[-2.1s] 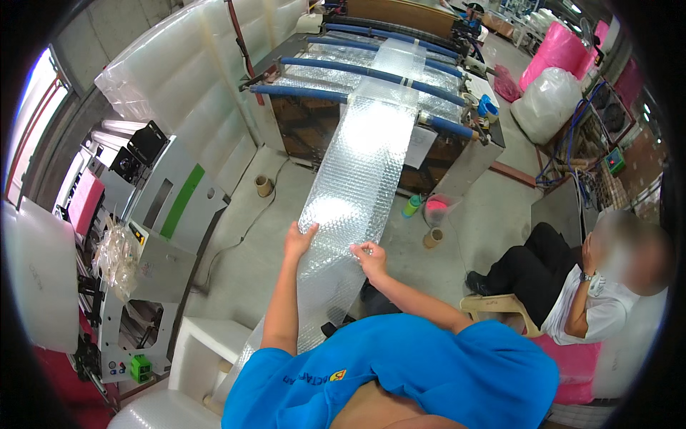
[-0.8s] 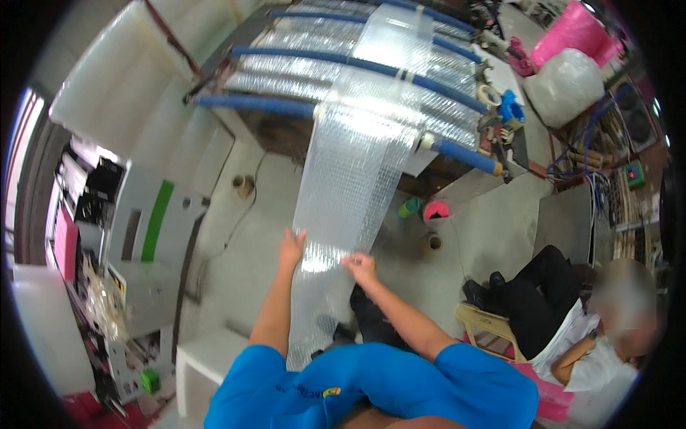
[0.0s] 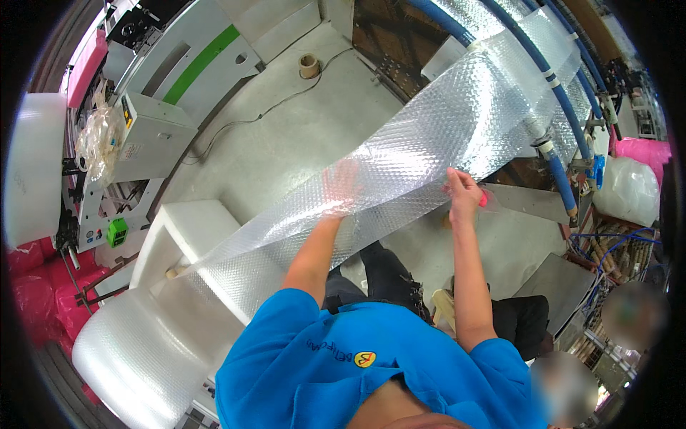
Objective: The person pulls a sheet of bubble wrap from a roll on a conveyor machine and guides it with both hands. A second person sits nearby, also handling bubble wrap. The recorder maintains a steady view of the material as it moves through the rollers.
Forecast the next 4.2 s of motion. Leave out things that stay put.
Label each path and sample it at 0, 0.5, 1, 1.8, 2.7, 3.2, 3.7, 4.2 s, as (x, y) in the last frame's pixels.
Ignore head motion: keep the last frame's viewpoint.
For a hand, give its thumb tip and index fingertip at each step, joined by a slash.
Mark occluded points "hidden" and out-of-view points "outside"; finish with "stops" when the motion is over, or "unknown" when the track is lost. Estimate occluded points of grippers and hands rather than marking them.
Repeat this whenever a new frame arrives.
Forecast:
long clear bubble wrap sheet: (391, 172) (420, 162) (410, 151) (427, 149) (447, 141) (420, 171) (402, 172) (395, 174)
left hand: (362, 188)/(358, 166) (389, 160)/(371, 127) (334, 174)/(322, 169) (339, 181)/(328, 183) (409, 149)/(402, 131) (380, 184)/(360, 165) (346, 198)/(336, 186) (326, 189)/(320, 181)
right hand: (452, 173)/(451, 175) (451, 173)/(450, 173) (387, 215)/(384, 212) (384, 220)/(387, 221) (457, 178)/(457, 175) (405, 213)/(400, 214) (450, 182)/(442, 180) (424, 192)/(427, 186)

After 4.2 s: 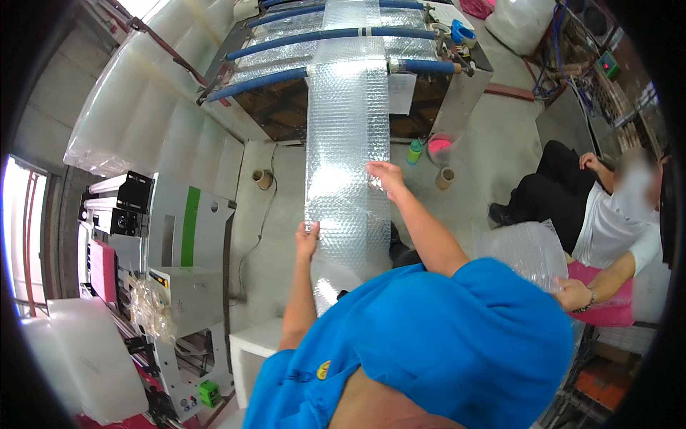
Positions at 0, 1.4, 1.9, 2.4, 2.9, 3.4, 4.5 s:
long clear bubble wrap sheet: (345, 177) (344, 137) (343, 130) (346, 151) (347, 154) (348, 139) (346, 129)
left hand: (318, 223)/(313, 224) (322, 147)/(315, 154) (328, 197)/(318, 203) (333, 210)/(317, 210) (320, 218)/(312, 224) (325, 222)/(319, 228) (327, 150)/(320, 157)
right hand: (368, 168)/(368, 164) (364, 103)/(368, 106) (364, 146)/(367, 145) (353, 198)/(360, 201) (359, 202)/(367, 201) (363, 208)/(374, 208) (364, 137)/(370, 133)

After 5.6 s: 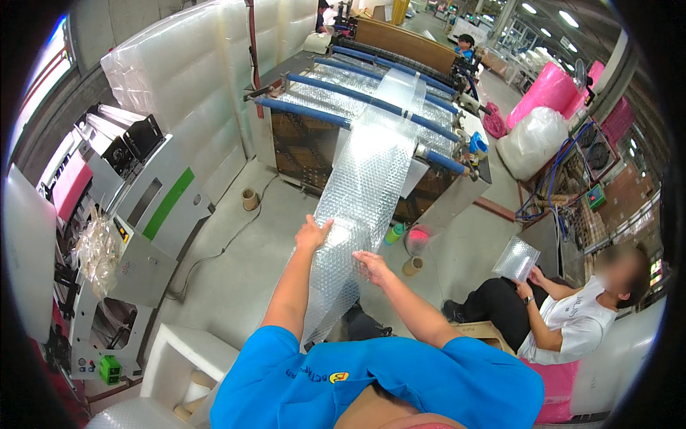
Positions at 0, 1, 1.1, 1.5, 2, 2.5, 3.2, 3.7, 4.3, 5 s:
long clear bubble wrap sheet: (357, 204) (353, 198) (354, 197) (362, 182) (356, 195) (350, 216) (346, 222) (351, 210) (359, 195) (356, 189)
left hand: (332, 223)/(310, 222) (326, 230)/(310, 234) (330, 219)/(313, 222) (347, 178)/(330, 178) (329, 229)/(312, 236) (313, 265)/(294, 258) (302, 263)/(293, 264) (297, 271)/(292, 279) (323, 217)/(317, 228) (332, 225)/(317, 227)
right hand: (355, 254)/(354, 255) (348, 254)/(351, 259) (353, 242)/(355, 246) (373, 198)/(375, 202) (365, 224)/(367, 217) (352, 270)/(350, 274) (349, 272)/(350, 275) (343, 283)/(346, 287) (365, 228)/(367, 231) (362, 223)/(363, 222)

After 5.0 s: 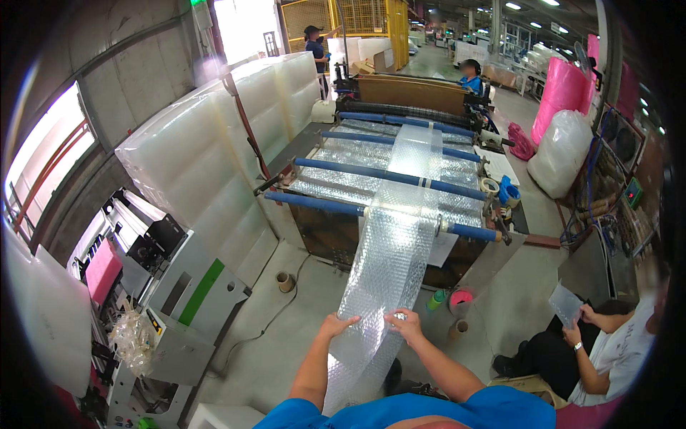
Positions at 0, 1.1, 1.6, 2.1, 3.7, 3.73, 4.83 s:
long clear bubble wrap sheet: (381, 279) (362, 318) (378, 302) (382, 285) (370, 317) (370, 317) (383, 289)
left hand: (358, 319)/(345, 319) (301, 352)/(301, 357) (320, 361)/(316, 362) (339, 323)/(334, 328) (312, 359)/(309, 363) (311, 359)/(308, 363) (340, 350)/(330, 350)
right hand: (387, 317)/(390, 314) (364, 363)/(369, 366) (370, 367)/(380, 371) (389, 327)/(395, 330) (370, 370)/(375, 374) (370, 370)/(375, 374) (381, 353)/(386, 355)

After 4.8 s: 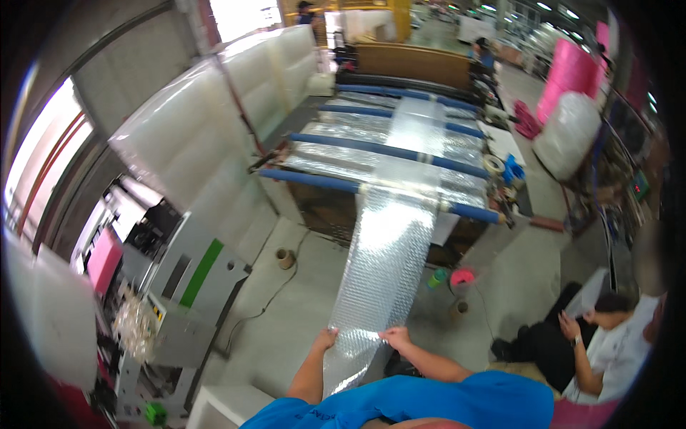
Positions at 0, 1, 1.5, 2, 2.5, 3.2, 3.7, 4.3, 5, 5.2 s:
long clear bubble wrap sheet: (381, 268) (376, 269) (370, 282) (368, 287) (375, 276) (382, 258) (381, 251) (380, 253) (380, 263) (379, 265)
left hand: (337, 330)/(327, 330) (341, 330)/(323, 323) (338, 330)/(320, 321) (333, 331)/(320, 330) (332, 330)/(322, 332) (343, 293)/(335, 299) (354, 266)/(340, 269) (352, 295)/(340, 295) (350, 315)/(338, 312) (348, 315)/(337, 313)
right hand: (378, 335)/(382, 337) (381, 315)/(387, 315) (369, 344)/(376, 345) (373, 341)/(380, 345) (375, 342)/(381, 345) (387, 305)/(391, 307) (398, 276)/(403, 274) (348, 311)/(344, 308) (398, 310)/(402, 311) (392, 313)/(391, 314)

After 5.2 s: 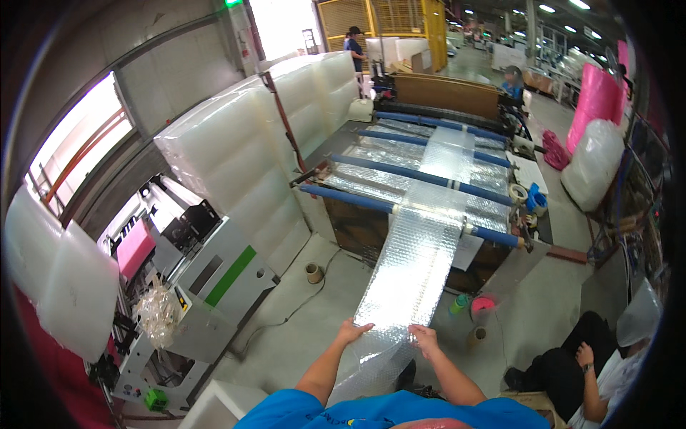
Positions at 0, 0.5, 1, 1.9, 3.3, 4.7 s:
long clear bubble wrap sheet: (405, 281) (404, 288) (404, 264) (407, 265) (400, 296) (408, 279)
left hand: (370, 325)/(360, 323) (361, 334)/(353, 332) (372, 279)/(366, 284) (375, 279)/(369, 282) (362, 346)/(347, 340) (379, 305)/(363, 302)
right hand: (412, 326)/(411, 328) (399, 342)/(401, 344) (411, 287)/(413, 289) (405, 303)/(419, 298) (395, 341)/(397, 341) (415, 298)/(421, 303)

